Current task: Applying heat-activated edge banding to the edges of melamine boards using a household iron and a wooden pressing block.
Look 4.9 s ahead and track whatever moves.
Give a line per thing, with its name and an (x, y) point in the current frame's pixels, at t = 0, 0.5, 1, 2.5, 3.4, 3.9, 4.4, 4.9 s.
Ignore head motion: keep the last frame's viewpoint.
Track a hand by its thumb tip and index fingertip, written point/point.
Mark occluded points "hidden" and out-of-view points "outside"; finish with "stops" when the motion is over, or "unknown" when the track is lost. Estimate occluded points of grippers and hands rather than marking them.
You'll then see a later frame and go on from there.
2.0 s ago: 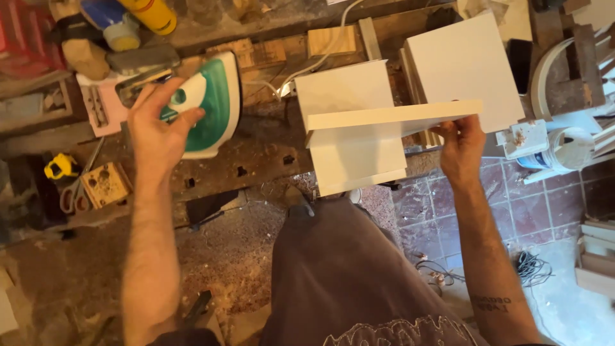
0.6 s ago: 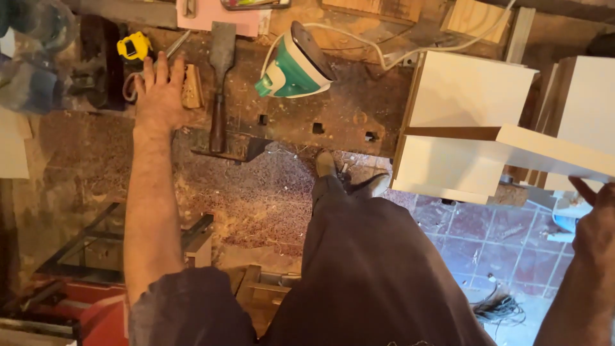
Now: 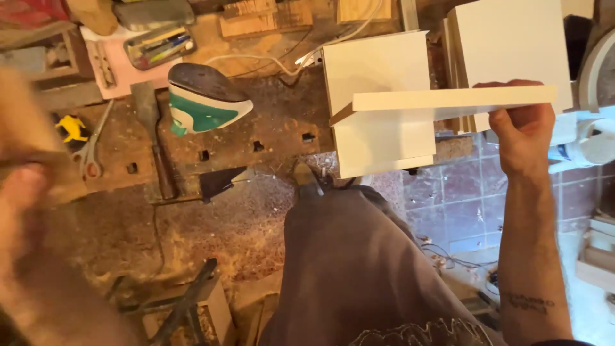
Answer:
wooden block with holes: (24, 130) (347, 99) (447, 110) (339, 95) (453, 105) (283, 193) (132, 173) (122, 161)
white melamine board: (440, 108) (446, 106) (484, 106) (434, 104) (422, 104) (431, 101) (423, 123) (419, 130)
left hand: (37, 173)/(46, 182) (387, 156)/(410, 44) (494, 152)/(545, 48) (440, 138)/(428, 30) (522, 147)/(577, 41) (316, 227)/(293, 179) (144, 199)/(107, 158) (157, 186)/(109, 166)
right hand: (494, 109)/(505, 88) (503, 107)/(503, 101) (534, 107)/(513, 94) (507, 102)/(502, 99) (503, 105)/(506, 106) (496, 105)/(503, 97) (472, 129)/(487, 113) (473, 137)/(479, 121)

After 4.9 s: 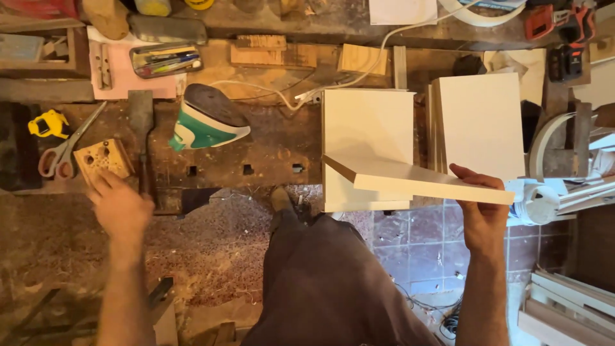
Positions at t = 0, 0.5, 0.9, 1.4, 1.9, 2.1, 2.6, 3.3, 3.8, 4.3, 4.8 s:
white melamine board: (413, 180) (423, 166) (405, 198) (384, 181) (371, 159) (372, 155) (374, 149) (375, 156) stops
white melamine board: (482, 125) (482, 125) (482, 125) (482, 125) (482, 125) (482, 125) (482, 125) (482, 125) (486, 131) (493, 170) (547, 173)
left hand: (145, 196)/(99, 169) (321, 172)/(319, 145) (345, 193)/(338, 189) (348, 201)/(332, 181) (350, 182)/(331, 168) (348, 178)/(328, 164) (353, 175)/(335, 157) (415, 186)/(413, 159) (486, 195)/(466, 181) (510, 221)/(493, 188) (539, 182)/(545, 167)
right hand: (462, 194)/(467, 181) (464, 172)/(474, 161) (462, 218)/(467, 208) (456, 210)/(447, 199) (428, 189)/(421, 181) (428, 184)/(424, 176) (430, 180)/(429, 171) (534, 181)/(542, 177) (504, 184)/(542, 176) (535, 201)/(529, 204) outside/(606, 195)

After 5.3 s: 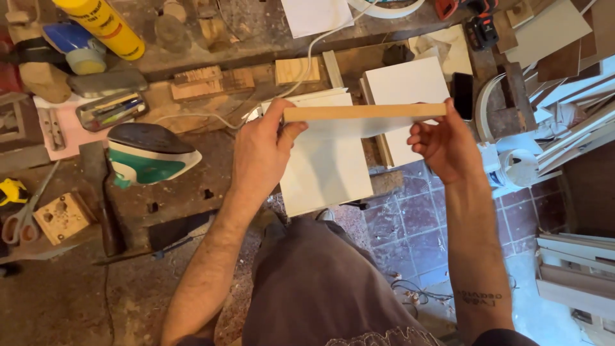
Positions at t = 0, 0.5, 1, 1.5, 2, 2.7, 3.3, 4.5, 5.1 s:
white melamine board: (365, 120) (344, 120) (335, 115) (346, 112) (348, 115) (340, 109) (341, 111) (326, 119) (325, 129)
wide chisel with dark handle: (103, 197) (103, 197) (103, 197) (103, 197) (103, 197) (103, 197) (103, 197) (102, 195) (73, 240)
left hand: (304, 122)/(293, 117) (284, 120)/(264, 106) (285, 121)/(266, 105) (281, 121)/(262, 111) (280, 123)/(271, 112) (274, 122)/(262, 112) (262, 106)/(265, 105) (101, 206)/(98, 204) (45, 217)/(38, 216)
right hand: (452, 102)/(417, 110) (420, 100)/(424, 73) (361, 128)/(333, 94) (296, 146)/(280, 109) (203, 190)/(188, 145) (296, 128)/(288, 89) (311, 124)/(314, 87) (279, 131)/(294, 109) (270, 141)/(287, 124)

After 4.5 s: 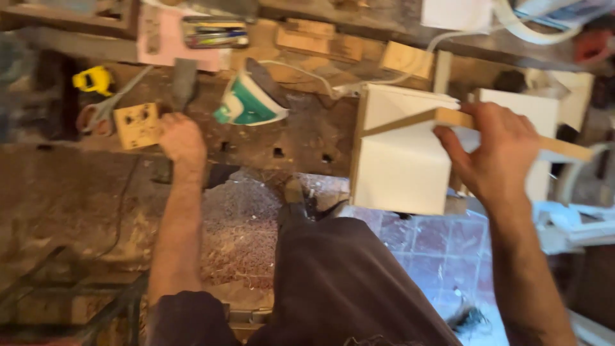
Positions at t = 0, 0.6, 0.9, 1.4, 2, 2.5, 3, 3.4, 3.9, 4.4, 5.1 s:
white melamine board: (471, 130) (471, 141) (459, 165) (453, 164) (453, 165) (455, 167) (451, 170) (450, 171) (453, 140) (468, 133) (478, 132)
wide chisel with dark handle: (180, 111) (188, 155) (347, 192) (381, 185) (381, 185) (381, 189) (382, 186) (378, 183) (177, 140) (186, 102) (191, 129)
left hand: (181, 123)/(176, 119) (181, 128)/(170, 123) (363, 202)/(356, 155) (389, 192)/(390, 152) (387, 189)/(388, 151) (388, 196)/(389, 158) (387, 192)/(385, 153) (382, 192)/(381, 149) (178, 138)/(149, 102) (184, 106)/(179, 85) (266, 116)/(263, 103)
right hand: (437, 128)/(466, 112) (428, 136)/(458, 126) (420, 160)/(436, 143) (414, 157)/(433, 144) (411, 160)/(431, 147) (412, 164)/(430, 152) (409, 168)/(428, 153) (408, 170)/(426, 155) (426, 141)/(422, 119) (439, 119)/(448, 110) (434, 124)/(460, 96)

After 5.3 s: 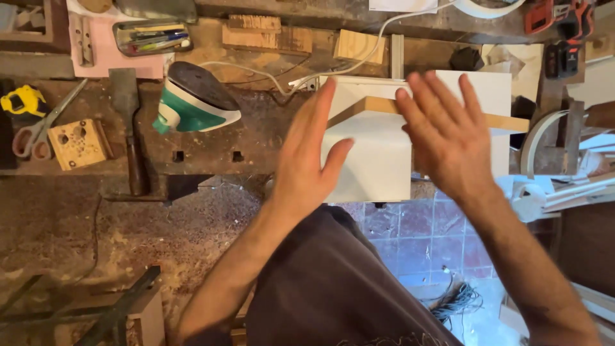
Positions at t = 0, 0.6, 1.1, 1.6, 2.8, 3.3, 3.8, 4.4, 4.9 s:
white melamine board: (423, 115) (433, 133) (438, 130) (451, 132) (444, 136) stops
white edge banding strip: hidden hidden hidden hidden outside outside (565, 48) (549, 81) (531, 117)
left hand: (349, 135)/(330, 85) (396, 124)/(392, 112) (406, 112)/(408, 108) (430, 117)/(416, 106) unknown
right hand: (408, 111)/(403, 89) (526, 159)/(547, 119) (561, 174)/(559, 167) (560, 173)/(550, 169) (599, 179)/(603, 177) outside (565, 98)/(556, 93) outside/(601, 96) (598, 117)/(587, 105)

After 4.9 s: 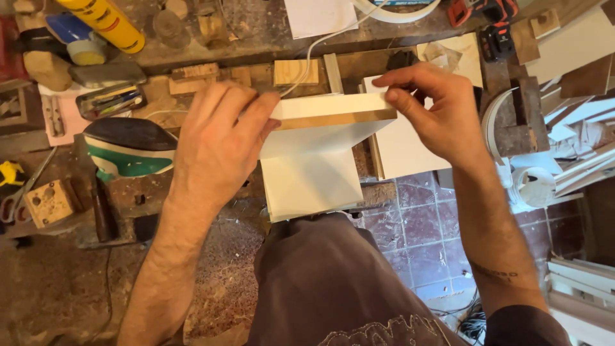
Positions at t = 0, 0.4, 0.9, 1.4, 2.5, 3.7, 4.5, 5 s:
green and white iron: (130, 149) (130, 149) (130, 149) (130, 149) (130, 149) (130, 149) (126, 140) (198, 127)
white edge banding strip: (327, 104) (328, 118) (327, 119) (310, 120) (277, 124) (283, 123) (294, 129) (319, 131)
left hand: (280, 124)/(272, 96) (287, 132)/(282, 112) (282, 132)/(280, 110) (282, 132)/(279, 113) (238, 138)/(231, 119) (123, 182)/(67, 162) (128, 139)/(109, 97) (227, 147)/(225, 108)
right hand: (386, 92)/(379, 83) (384, 104)/(379, 100) (382, 118)/(380, 102) (328, 129)/(322, 119) (323, 124)/(315, 124) (325, 122)/(319, 124) (330, 131)/(328, 132) (330, 137)/(328, 133)

